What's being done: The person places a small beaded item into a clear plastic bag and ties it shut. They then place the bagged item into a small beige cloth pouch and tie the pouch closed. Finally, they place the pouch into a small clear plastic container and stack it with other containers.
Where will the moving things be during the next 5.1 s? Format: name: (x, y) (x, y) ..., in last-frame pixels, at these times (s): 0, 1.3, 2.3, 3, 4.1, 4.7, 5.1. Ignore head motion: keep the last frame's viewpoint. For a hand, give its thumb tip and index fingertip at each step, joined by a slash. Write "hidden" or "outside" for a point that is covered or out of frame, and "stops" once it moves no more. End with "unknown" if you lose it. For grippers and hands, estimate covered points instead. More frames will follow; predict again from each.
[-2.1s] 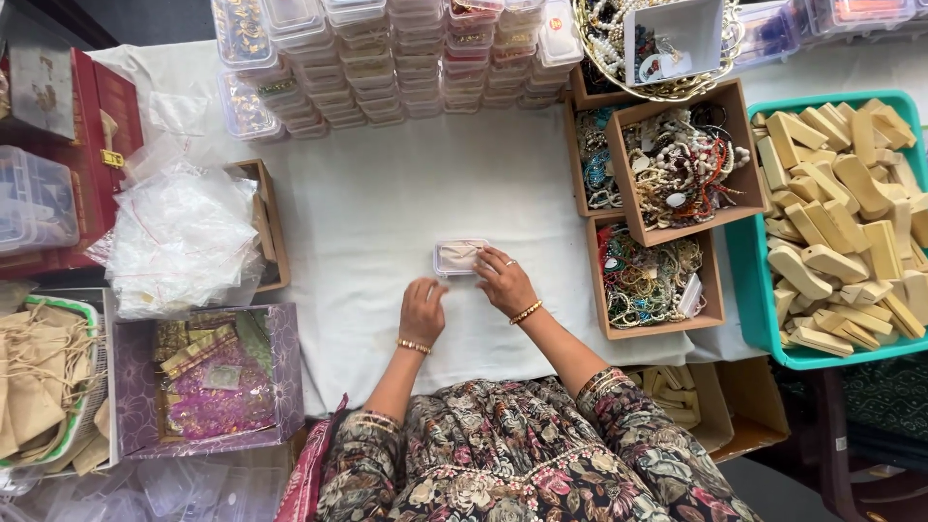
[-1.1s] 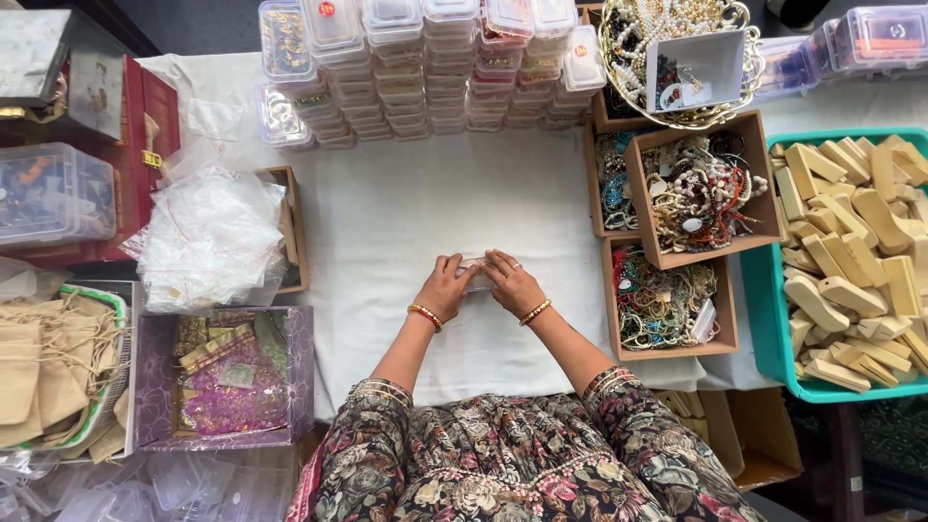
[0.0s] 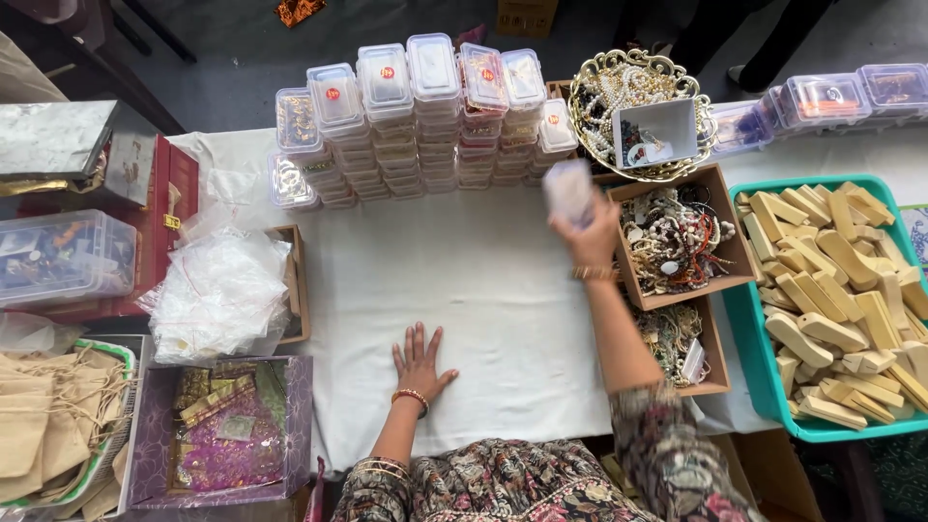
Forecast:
small clear plastic container: (568, 193) (560, 118) stops
small gold beaded item: hidden hidden hidden hidden (639, 243) (587, 276) (483, 349)
left hand: (457, 373)/(439, 327) (457, 375)/(437, 329) (458, 376)/(437, 330) (460, 377)/(441, 328) (444, 377)/(440, 335) (512, 303)/(523, 293) (470, 323)/(492, 316)
right hand: (547, 217)/(588, 190) (619, 164)/(618, 168) (550, 154)/(555, 122) (474, 376)/(456, 352) (641, 242)/(642, 239) (608, 265)/(605, 259) (490, 342)/(487, 333)

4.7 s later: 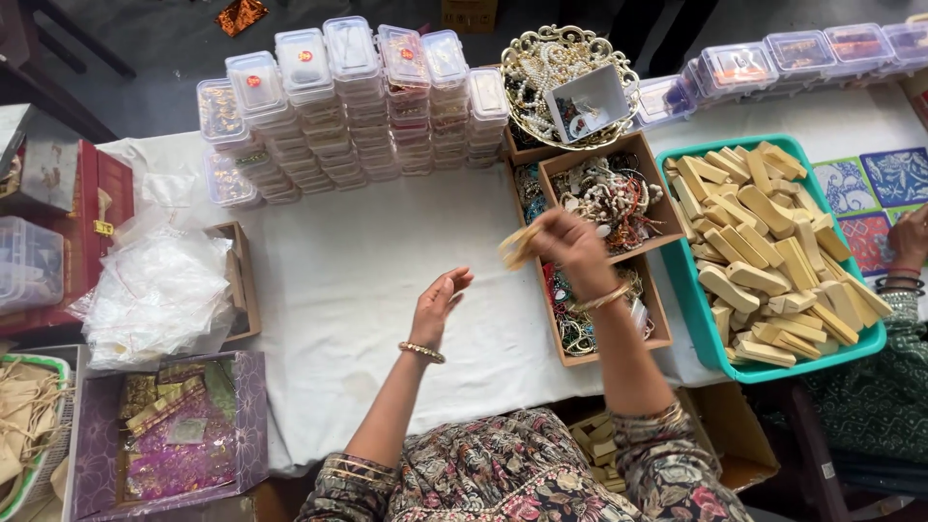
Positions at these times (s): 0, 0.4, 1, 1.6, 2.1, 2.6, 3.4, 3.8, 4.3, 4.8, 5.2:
small gold beaded item: (518, 246) (431, 331) (436, 329) (440, 326) (437, 332) (436, 336) (450, 330) (439, 331) (434, 328) (434, 319) (433, 319)
small clear plastic bag: hidden hidden hidden hidden (228, 290) (419, 319) (415, 322) (405, 317) (404, 312) (414, 308) (423, 312)
left hand: (455, 283)/(466, 273) (419, 308)/(440, 299) (453, 312)/(431, 303) (212, 314)/(198, 297) (223, 295)/(230, 303) (421, 320)/(418, 323) (420, 326)/(414, 330) (420, 326)/(414, 330) (419, 323)/(413, 322) (423, 318)/(420, 318) (422, 312)/(421, 314)
right hand: (536, 234)/(533, 228) (435, 323)/(431, 314) (452, 311)/(434, 310) (444, 304)/(430, 309) (439, 313)/(427, 315) (428, 315)/(425, 317) (445, 312)/(441, 308) (444, 316)/(434, 312) (435, 331)/(429, 318) (434, 321)/(441, 307) (434, 316)/(440, 296)

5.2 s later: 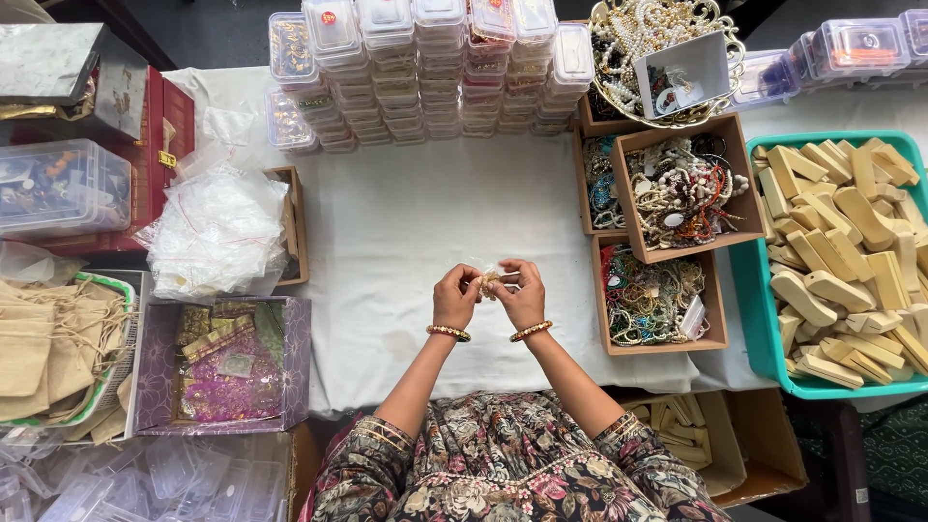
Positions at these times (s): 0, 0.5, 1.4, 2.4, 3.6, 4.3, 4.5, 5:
small clear plastic bag: (480, 277) (496, 283) (484, 283) (476, 292) (487, 284) (488, 293) stops
left hand: (479, 277)/(477, 279) (489, 286)/(484, 287) (481, 279)/(478, 281) (479, 290)/(480, 283) (490, 297)/(490, 284) (481, 285)/(483, 286) (479, 284)/(481, 274) (488, 299)/(475, 271)
right hand: (490, 282)/(499, 264) (498, 280)/(503, 264) (504, 285)/(502, 257) (493, 284)/(493, 285) (501, 272)/(499, 270) (497, 288)/(496, 277) (496, 290)/(499, 270) (497, 300)/(494, 277)

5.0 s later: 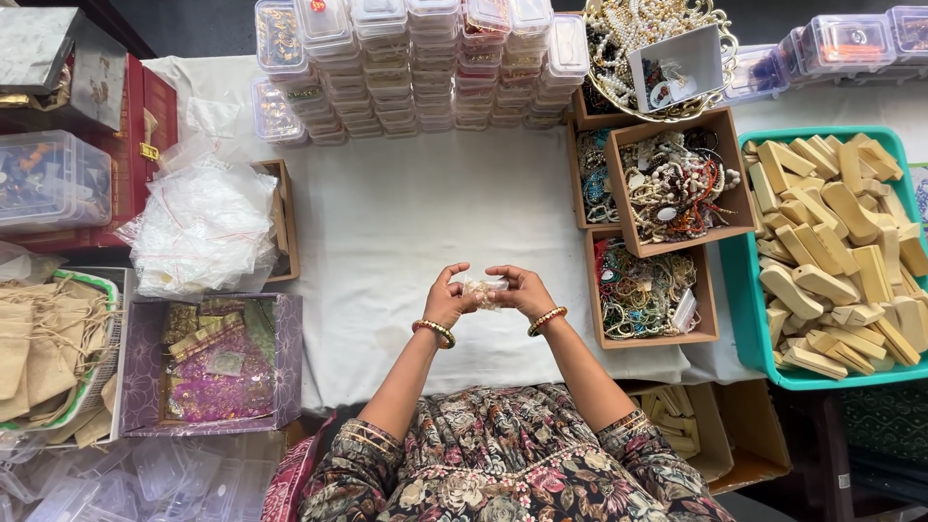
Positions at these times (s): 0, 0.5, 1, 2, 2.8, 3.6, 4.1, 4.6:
left hand: (481, 294)/(468, 266) (478, 292)/(466, 267) (478, 284)/(480, 278) (489, 287)/(487, 289) (405, 266)/(401, 257) (236, 244)/(229, 214) (130, 271)/(119, 260) (30, 367)/outside
right hand: (490, 295)/(487, 272) (485, 301)/(481, 285) (484, 300)/(481, 284) (481, 308)/(482, 277) (476, 277)/(474, 271) (487, 272)/(485, 268) stops

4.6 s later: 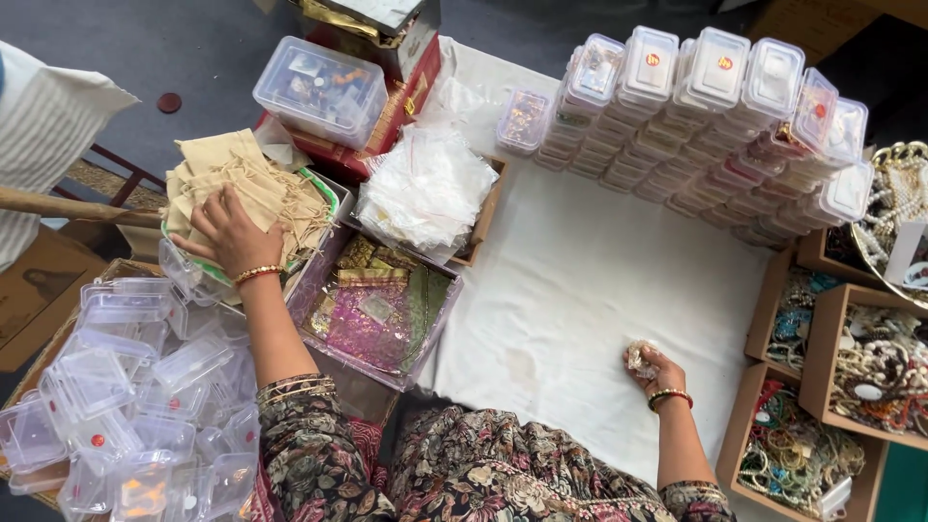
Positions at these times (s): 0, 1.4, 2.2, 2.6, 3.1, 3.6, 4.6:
small gold beaded item: (639, 361) (639, 368) (627, 348) (627, 349) (627, 345) (625, 338) (646, 331)
small clear plastic bag: (639, 360) (640, 367) (628, 346) (628, 348) (628, 344) (625, 337) (646, 331)
small beige cloth pouch: (239, 200) (609, 308) (614, 318) (615, 319) (609, 318) (616, 318) (624, 307)
left hand: (285, 229)/(229, 186) (616, 337)/(620, 326) (618, 325)/(618, 324) (619, 336)/(614, 333) (625, 337)/(619, 334) (618, 328)/(623, 321) (632, 323)/(648, 306)
right hand: (645, 347)/(638, 345) (634, 363)/(638, 359) (623, 342)/(626, 336) (626, 344)/(627, 336) (621, 346)/(625, 339) (619, 344)/(624, 337) (635, 330)/(646, 325)

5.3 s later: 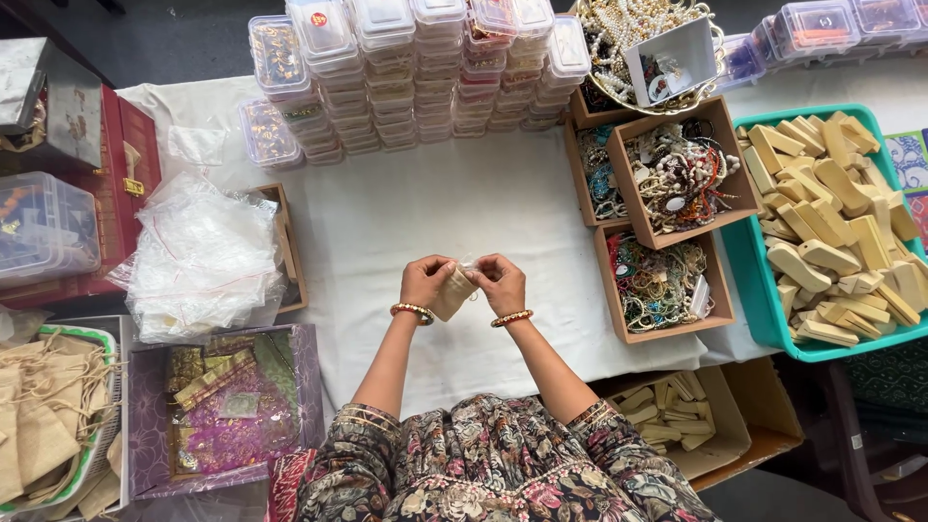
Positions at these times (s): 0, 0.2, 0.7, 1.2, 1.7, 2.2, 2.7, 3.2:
small beige cloth pouch: (452, 293) (453, 294) (454, 287) (461, 278) (462, 280) (472, 272) (473, 262) (459, 261)
left hand: (453, 266)/(456, 265) (452, 266)/(456, 265) (454, 266)/(457, 265) (449, 258)/(454, 259) (455, 263)/(459, 265) (466, 267)/(463, 268) (469, 265)/(466, 260) (456, 316)/(454, 279)
right hand: (470, 271)/(477, 262) (465, 278)/(469, 273) (451, 301)/(456, 276) (475, 274)/(475, 266) (482, 279)/(476, 276) (482, 268)/(485, 258) (481, 265)/(484, 261) (481, 312)/(480, 279)

